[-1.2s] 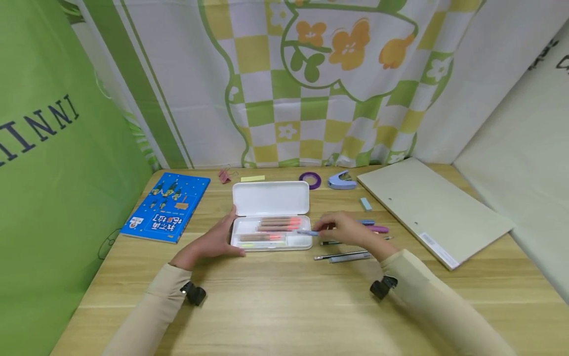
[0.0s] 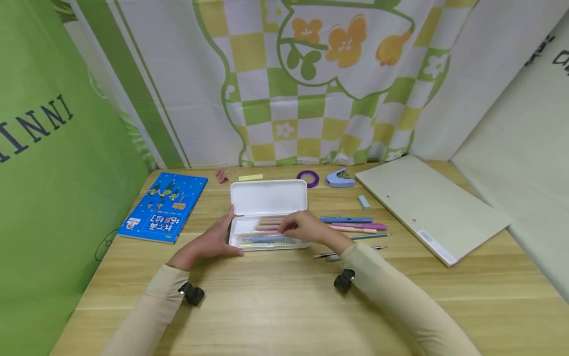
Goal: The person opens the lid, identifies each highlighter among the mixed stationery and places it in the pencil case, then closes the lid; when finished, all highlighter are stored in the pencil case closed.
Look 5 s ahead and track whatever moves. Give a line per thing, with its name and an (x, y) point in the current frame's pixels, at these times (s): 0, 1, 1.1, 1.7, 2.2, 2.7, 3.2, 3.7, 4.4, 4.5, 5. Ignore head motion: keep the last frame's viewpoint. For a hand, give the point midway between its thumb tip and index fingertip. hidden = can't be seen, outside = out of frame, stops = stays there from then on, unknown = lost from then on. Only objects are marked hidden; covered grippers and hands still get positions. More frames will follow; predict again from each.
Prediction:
pale blue-grey highlighter: (335, 258) (335, 258) (335, 258) (347, 255) (349, 251) (307, 237) (259, 234) stops
right hand: (284, 233) (311, 231) (321, 234) (352, 254) (352, 249) (312, 236) (263, 233) (261, 232) (289, 222) (306, 219) (353, 231)

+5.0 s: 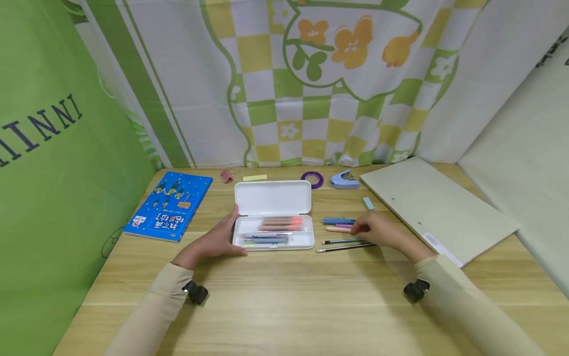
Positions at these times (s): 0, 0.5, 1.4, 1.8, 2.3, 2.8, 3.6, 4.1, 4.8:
peach highlighter: (348, 229) (349, 233) (275, 217) (274, 223) (275, 223) (278, 225) (278, 225) (278, 225) hidden
right hand: (357, 233) (357, 232) (286, 218) (284, 220) (290, 233) (298, 220) (313, 191) (313, 215) (307, 231)

